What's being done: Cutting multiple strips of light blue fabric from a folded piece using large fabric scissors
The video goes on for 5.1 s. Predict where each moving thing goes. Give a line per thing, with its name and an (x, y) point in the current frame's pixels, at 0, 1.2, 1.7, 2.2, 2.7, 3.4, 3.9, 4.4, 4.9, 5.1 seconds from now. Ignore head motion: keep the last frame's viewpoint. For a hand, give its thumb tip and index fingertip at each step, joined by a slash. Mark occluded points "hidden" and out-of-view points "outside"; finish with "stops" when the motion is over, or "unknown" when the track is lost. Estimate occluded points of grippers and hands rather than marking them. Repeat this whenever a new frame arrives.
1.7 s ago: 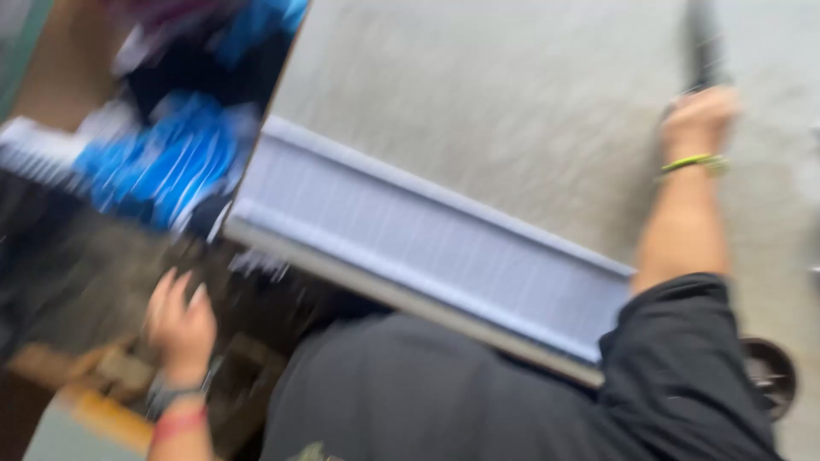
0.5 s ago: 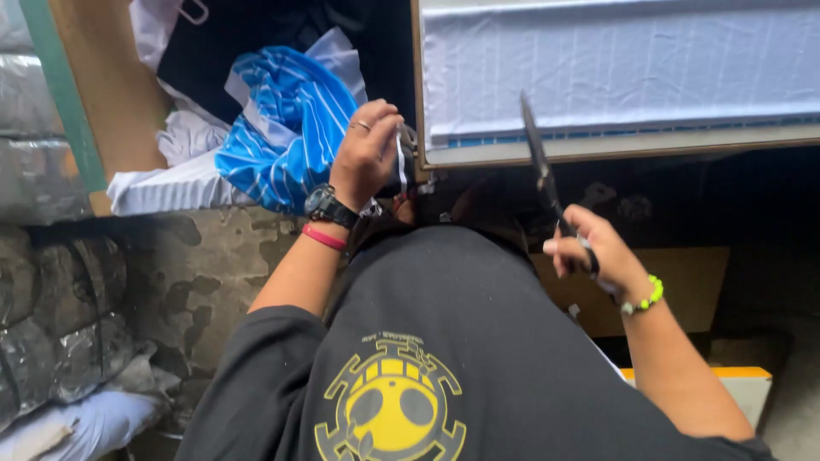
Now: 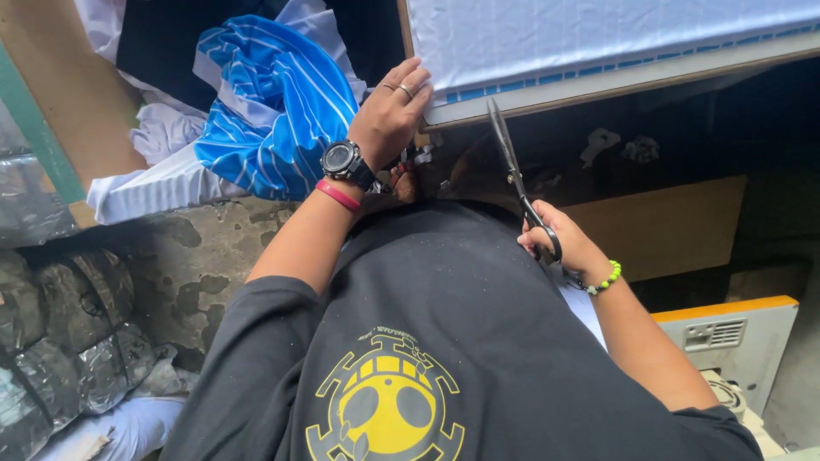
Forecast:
large black-handled fabric scissors: (515, 177) (452, 143) (450, 129) (446, 108) (443, 77) (440, 39) (442, 29) (530, 172) (521, 172) (499, 160)
narrow light blue fabric offcut: hidden hidden hidden hidden (419, 35) outside (416, 19) hidden hidden hidden
left hand: (421, 93)/(433, 86) (428, 98)/(432, 86) (427, 95)/(430, 84) (425, 94)/(430, 83) (428, 95)/(431, 83) (428, 96)/(432, 82) (423, 93)/(431, 85) (306, 237)/(317, 200) (466, 89)/(466, 82) (461, 90)/(466, 81)
right hand: (521, 238)/(528, 233) (451, 203)/(459, 195) (452, 191)/(458, 187) (448, 171)/(452, 169) (440, 138)/(443, 145) (428, 104)/(439, 110) (433, 96)/(442, 103) (521, 230)/(533, 235) (511, 230)/(522, 232) (492, 220)/(503, 218)

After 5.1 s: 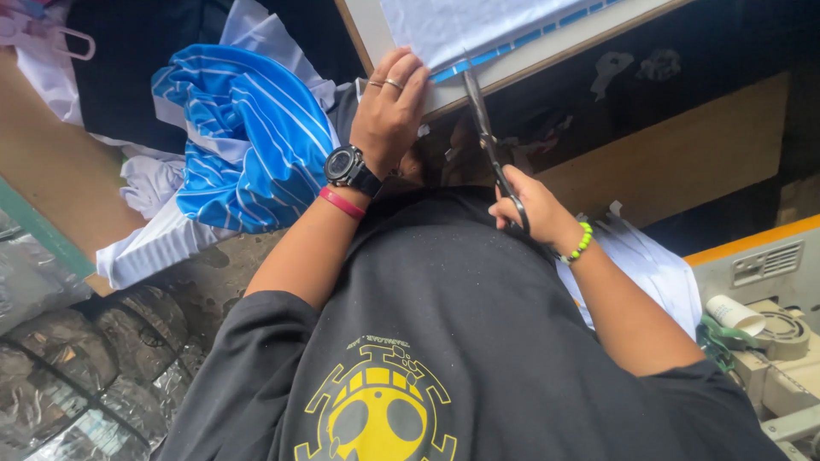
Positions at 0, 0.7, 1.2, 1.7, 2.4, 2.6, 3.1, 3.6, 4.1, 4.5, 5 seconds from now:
large black-handled fabric scissors: (488, 141) (466, 113) (460, 98) (513, 159) (558, 164) (568, 163) (545, 144) (475, 122) (465, 97) (461, 88) (453, 62)
left hand: (425, 80)/(428, 68) (422, 77)/(427, 67) (419, 77)/(427, 67) (430, 49)/(425, 8) (490, 32)/outside (490, 3)/outside (420, 20)/outside (424, 45)/outside stops
right hand: (493, 208)/(505, 204) (470, 181)/(480, 172) (469, 168)/(481, 162) (528, 225)/(534, 222) (563, 232)/(566, 233) (566, 230)/(567, 229) (544, 209)/(544, 207) (489, 190)/(491, 198) (471, 170)/(481, 178) (469, 161)/(481, 175) (460, 137)/(475, 152)

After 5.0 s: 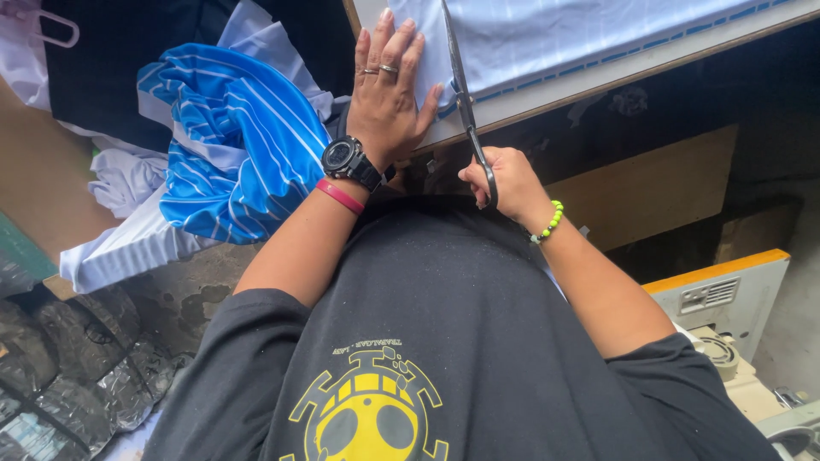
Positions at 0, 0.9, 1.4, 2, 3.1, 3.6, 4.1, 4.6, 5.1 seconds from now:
large black-handled fabric scissors: (464, 101) (453, 50) (520, 110) (516, 156) (511, 147) (510, 142) (513, 141) (509, 111) (508, 76)
left hand: (442, 83)/(426, 38) (440, 85)/(423, 38) (438, 86)/(429, 42) (479, 88)/(480, 75) (483, 104)/(484, 94) stops
right hand: (463, 172)/(477, 188) (454, 123)/(458, 141) (514, 191)/(525, 198) (515, 215)/(521, 224) (509, 208)/(515, 215) (508, 204)/(515, 212) (509, 202)/(522, 215) (509, 178)/(518, 193) (506, 149)/(516, 165)

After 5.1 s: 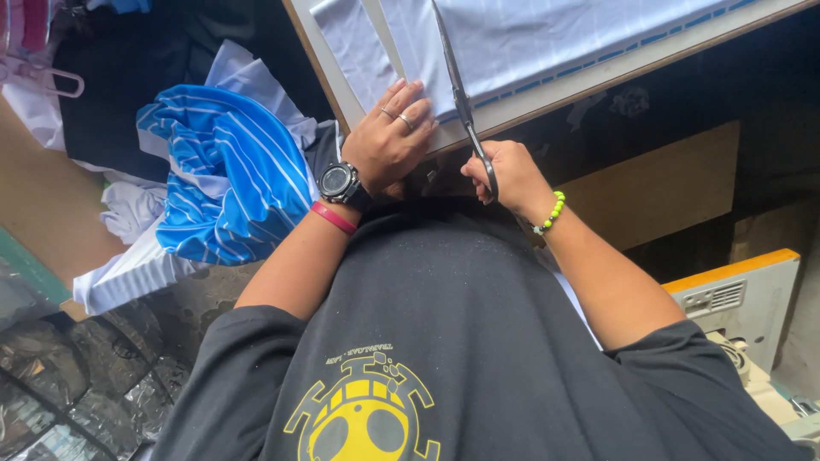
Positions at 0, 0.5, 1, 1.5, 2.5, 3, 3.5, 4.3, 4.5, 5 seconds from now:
large black-handled fabric scissors: (460, 99) (454, 72) (455, 59) (507, 116) (551, 177) (509, 149) (506, 139) (501, 98) (496, 78) (494, 50)
left hand: (433, 125)/(432, 123) (435, 129)/(433, 119) (440, 136)/(438, 125) (436, 138)/(434, 129) (456, 107)/(467, 102) stops
right hand: (466, 167)/(475, 182) (456, 141)/(468, 159) (456, 126)/(468, 145) (503, 183)/(522, 200) (543, 231)/(553, 246) (510, 208)/(518, 219) (508, 198)/(516, 215) (501, 164)/(510, 178) (499, 149)/(506, 161) (499, 118)/(503, 136)

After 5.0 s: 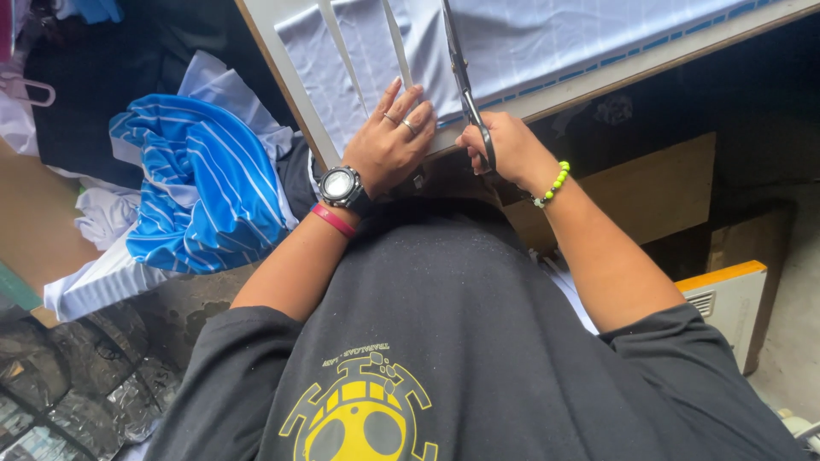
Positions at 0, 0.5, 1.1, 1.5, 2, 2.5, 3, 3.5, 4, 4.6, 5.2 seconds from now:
large black-handled fabric scissors: (459, 70) (457, 62) (485, 67) (547, 190) (531, 172) (540, 173) (534, 166) (515, 146) (513, 140) (509, 108) (506, 79)
left hand: (425, 124)/(433, 120) (426, 124)/(434, 120) (432, 131)/(432, 122) (462, 107)/(475, 100) (463, 112)/(473, 101) (463, 112)/(476, 96) (467, 110)/(476, 106) stops
right hand: (465, 135)/(469, 153) (458, 134)/(471, 148) (474, 143)/(495, 173) (541, 244)/(553, 256) (528, 231)/(541, 243) (537, 234)/(546, 238) (533, 225)/(540, 234) (514, 203)/(519, 214) (511, 198)/(519, 211) (508, 174)/(518, 188) (507, 151)/(518, 164)

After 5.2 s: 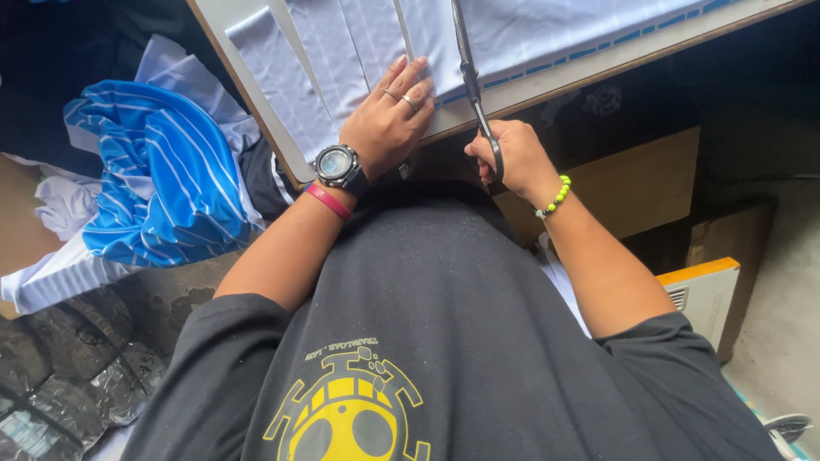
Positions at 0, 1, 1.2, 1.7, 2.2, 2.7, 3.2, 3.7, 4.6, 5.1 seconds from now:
large black-handled fabric scissors: (469, 73) (458, 24) (462, 27) (578, 164) (528, 137) (520, 123) (521, 122) (521, 117) (516, 53) (512, 25)
left hand: (428, 104)/(432, 103) (432, 102)/(431, 95) (434, 108)/(432, 99) (457, 93)/(465, 91) (472, 79)/(485, 74) (470, 82)/(481, 79) (472, 82)/(481, 80) (472, 80)/(480, 82) (472, 83)/(480, 81) (481, 83)/(484, 74)
right hand: (470, 148)/(481, 162) (458, 96)/(466, 117) (462, 99)/(471, 120) (584, 221)/(603, 231) (531, 199)/(538, 206) (517, 188)/(523, 196) (519, 186)/(525, 194) (520, 181)/(531, 194) (513, 128)/(524, 142) (507, 103)/(517, 127)

